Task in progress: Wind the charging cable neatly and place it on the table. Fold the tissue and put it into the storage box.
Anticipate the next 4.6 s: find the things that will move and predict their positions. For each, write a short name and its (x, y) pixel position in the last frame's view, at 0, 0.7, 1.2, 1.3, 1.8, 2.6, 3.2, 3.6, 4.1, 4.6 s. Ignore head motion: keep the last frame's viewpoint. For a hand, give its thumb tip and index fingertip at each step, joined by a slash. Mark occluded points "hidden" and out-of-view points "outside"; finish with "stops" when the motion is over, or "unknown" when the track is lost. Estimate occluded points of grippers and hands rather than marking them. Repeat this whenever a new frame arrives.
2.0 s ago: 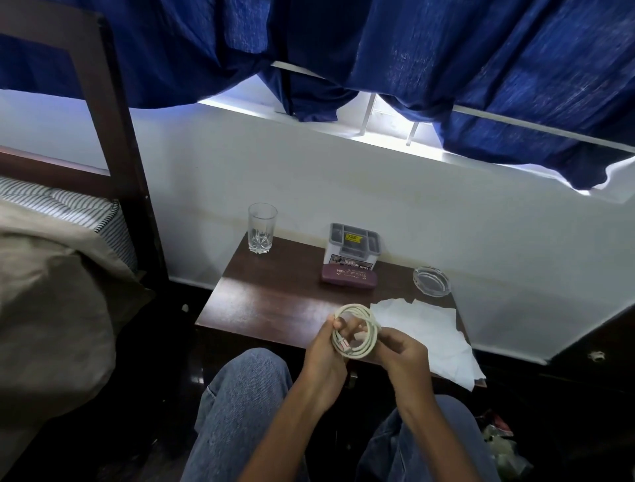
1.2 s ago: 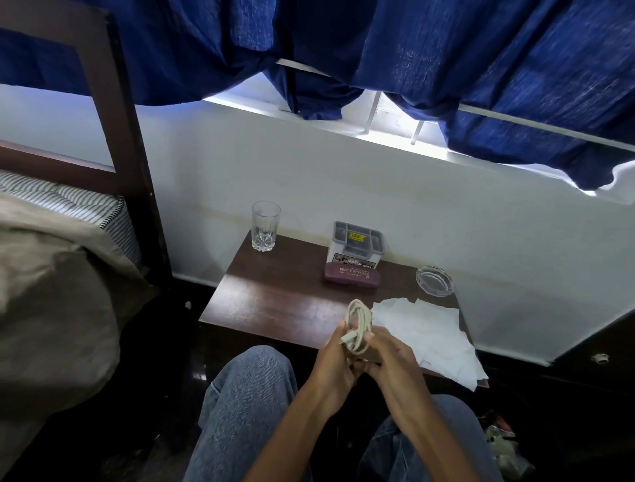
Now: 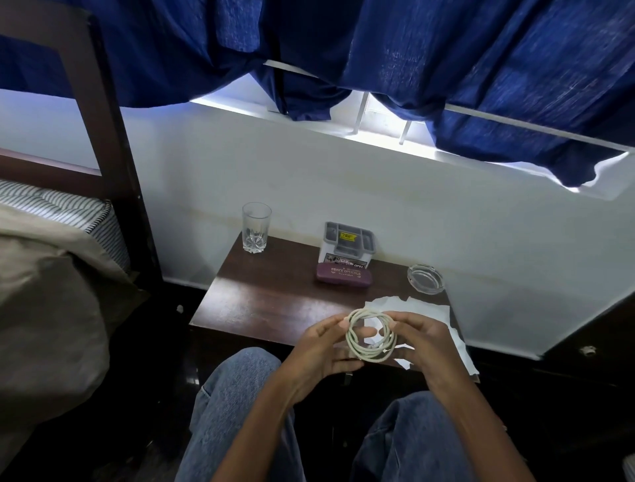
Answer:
coiled white charging cable: (371, 335) (402, 285) (387, 277) (388, 279) (394, 280) stops
stack of white tissues: hidden hidden hidden hidden hidden (432, 320) (430, 313) (438, 299) (399, 302) (362, 297)
left hand: (353, 322)/(364, 318) (352, 301)/(365, 298) (359, 295)/(373, 292) (360, 295)/(373, 293) (379, 313)/(388, 312) (398, 305)/(408, 305) (403, 310)/(409, 303) (430, 307)/(413, 285) (393, 290)/(398, 295) (357, 280)/(363, 285)
right hand: (388, 324)/(378, 319) (414, 292)/(414, 285) (397, 284)/(397, 279) (398, 280)/(398, 281) (454, 300)/(451, 297) (449, 320)/(453, 312) (452, 305)/(452, 300) (438, 290)/(440, 286) (430, 290)/(428, 285) (415, 304)/(410, 303)

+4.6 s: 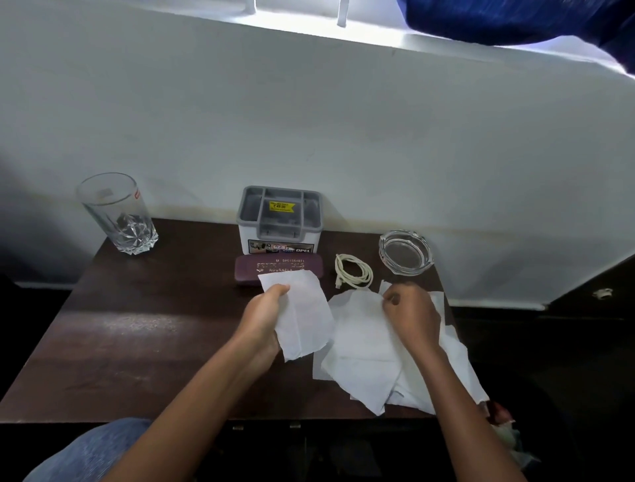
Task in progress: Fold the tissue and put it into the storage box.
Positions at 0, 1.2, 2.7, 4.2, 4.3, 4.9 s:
stack of white tissues: (301, 313) (323, 310) (311, 307) (286, 305) stops
left hand: (290, 286)/(301, 292) (286, 264)/(330, 275) (301, 289)/(314, 288) (271, 284)/(283, 287) stops
right hand: (391, 298)/(383, 296) (341, 267)/(336, 254) (430, 247)/(430, 245) (397, 285)/(390, 285) (386, 297)/(378, 297) (368, 302)/(361, 305)

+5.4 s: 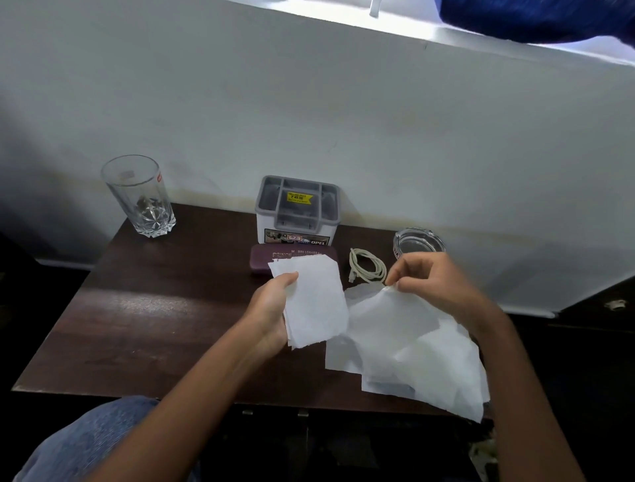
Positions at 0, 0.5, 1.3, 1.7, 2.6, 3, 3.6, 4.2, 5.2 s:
stack of white tissues: (313, 299) (339, 324) (353, 335) (355, 324) (357, 323) (354, 325) (360, 324) (352, 341) (349, 282)
left hand: (297, 276)/(308, 281) (332, 297)/(346, 304) (350, 289)/(364, 310) (343, 280)/(368, 298) (333, 265)/(369, 294) (344, 295)/(362, 302) (336, 260)/(370, 291) (353, 326)/(370, 309) (310, 276)/(321, 272)
right hand: (394, 286)/(388, 288) (366, 294)/(356, 290) (363, 287)/(345, 251) (366, 272)/(357, 248) (426, 241)/(412, 217) (382, 277)/(369, 249) (355, 269)/(341, 258) (354, 314)/(342, 290) (377, 268)/(376, 266)

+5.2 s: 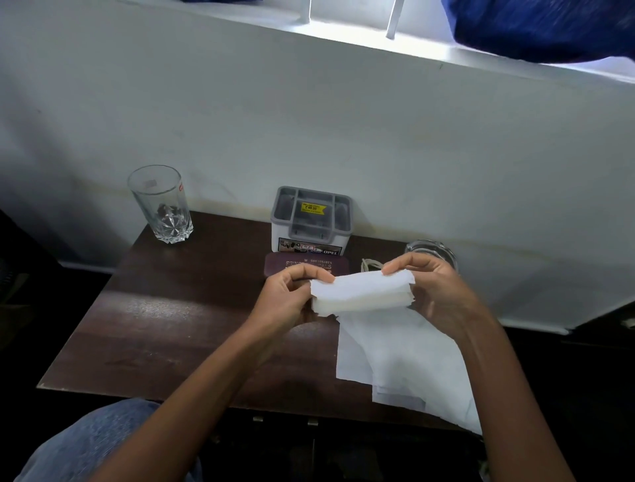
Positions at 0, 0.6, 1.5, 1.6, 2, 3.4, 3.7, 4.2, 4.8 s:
stack of white tissues: (362, 292) (353, 284) (364, 200) (357, 204) (351, 210) stops
stack of white tissues: hidden hidden hidden hidden hidden (362, 301) (346, 300) (302, 278) (301, 275)
left hand: (323, 285)/(335, 281) (321, 291)/(329, 272) (290, 267)/(303, 257) (294, 267)/(304, 259) (310, 273)/(322, 267) (358, 291)/(344, 267) (339, 274)/(339, 274) (287, 250)/(297, 254) (287, 245)/(300, 251)
right hand: (390, 279)/(389, 277) (391, 257)/(376, 253) (390, 197)/(392, 185) (377, 203)/(381, 191) (392, 223)/(391, 224) (381, 272)/(382, 271) (381, 272)/(378, 273) (389, 314)/(380, 316) (386, 306)/(378, 299)

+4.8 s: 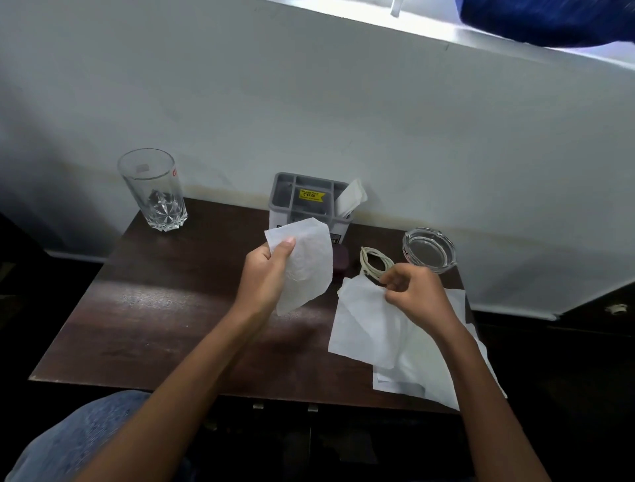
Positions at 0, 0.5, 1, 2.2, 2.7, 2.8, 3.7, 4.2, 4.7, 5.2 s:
stack of white tissues: (303, 263) (301, 274) (350, 305) (286, 276) (318, 292) (324, 296) (341, 293) (341, 280) (339, 278) (334, 283)
left hand: (288, 232)/(301, 238) (298, 242)/(306, 257) (333, 269)/(359, 278) (276, 247)/(283, 251) (303, 262)/(316, 265) (308, 264)/(326, 270) (332, 269)/(352, 275) (316, 251)/(338, 252) (322, 252)/(346, 253) (323, 253)/(337, 258)
right hand: (387, 294)/(379, 287) (392, 300)/(388, 294) (365, 269)/(356, 252) (352, 305)/(348, 308) (374, 237)/(377, 239) (349, 247)/(351, 244) (363, 246)/(364, 250) (369, 235)/(377, 239) (356, 233)/(359, 241) (352, 242)/(353, 244)

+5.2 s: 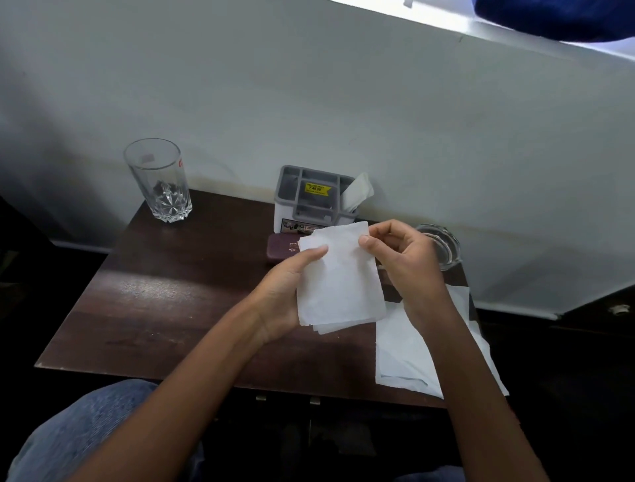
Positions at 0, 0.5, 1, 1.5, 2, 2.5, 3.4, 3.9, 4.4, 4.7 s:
stack of white tissues: (340, 277) (344, 283) (344, 288) (342, 288) (347, 285) (351, 285) (365, 286) (354, 270) (357, 272) (359, 272)
left hand: (329, 247)/(343, 252) (330, 253)/(337, 258) (329, 258)/(340, 263) (325, 249)/(341, 256) (298, 227)/(350, 250) (348, 276)/(349, 265) (345, 254)/(361, 267) (329, 271)/(332, 260) (333, 270)/(338, 259) (333, 269)/(343, 258)
right hand: (359, 236)/(361, 238) (464, 295)/(465, 296) (462, 251)/(472, 252) (440, 215)/(454, 215) (366, 247)/(369, 238) (372, 251)/(372, 238) (375, 281)/(371, 240) (372, 267)/(375, 235) (381, 271)/(377, 244) (386, 271)/(385, 253)

